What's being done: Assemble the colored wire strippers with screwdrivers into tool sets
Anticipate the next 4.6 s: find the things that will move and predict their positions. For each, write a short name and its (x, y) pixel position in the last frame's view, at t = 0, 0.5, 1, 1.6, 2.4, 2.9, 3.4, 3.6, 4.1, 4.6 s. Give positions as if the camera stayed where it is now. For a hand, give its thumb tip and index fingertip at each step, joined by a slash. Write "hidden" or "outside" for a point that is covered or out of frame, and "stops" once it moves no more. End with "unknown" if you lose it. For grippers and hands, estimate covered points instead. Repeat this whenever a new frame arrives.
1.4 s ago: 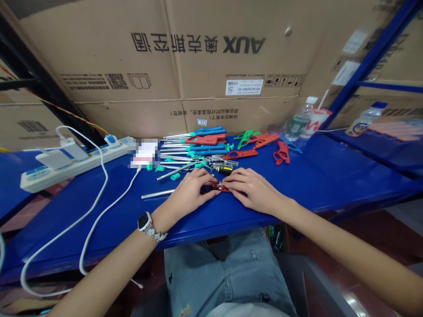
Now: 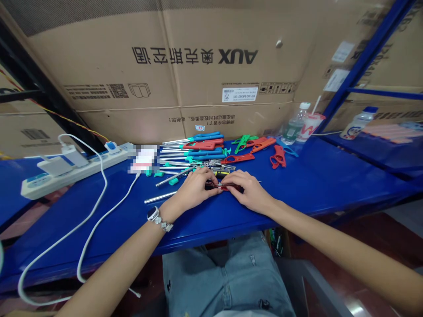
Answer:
red-handled tool with long metal shaft: (215, 187) (215, 185) (214, 185) (216, 184) (217, 183) (217, 186) (216, 186) (215, 185) (212, 186) (207, 189)
left hand: (221, 190)/(217, 186) (221, 190)/(217, 186) (221, 189)/(217, 186) (221, 185)/(218, 183) (224, 187)/(219, 184) (219, 190)/(217, 184) (219, 190)/(218, 184) (218, 191)/(217, 184) (215, 194)/(212, 181) (202, 185)/(207, 186)
right hand: (228, 186)/(221, 187) (224, 186)/(220, 185) (223, 186)/(222, 185) (224, 181)/(221, 181) (227, 178)/(224, 180) (227, 179)/(227, 183) (224, 182)/(225, 184) (225, 188)/(221, 182) (224, 195)/(221, 181) (210, 185)/(210, 186)

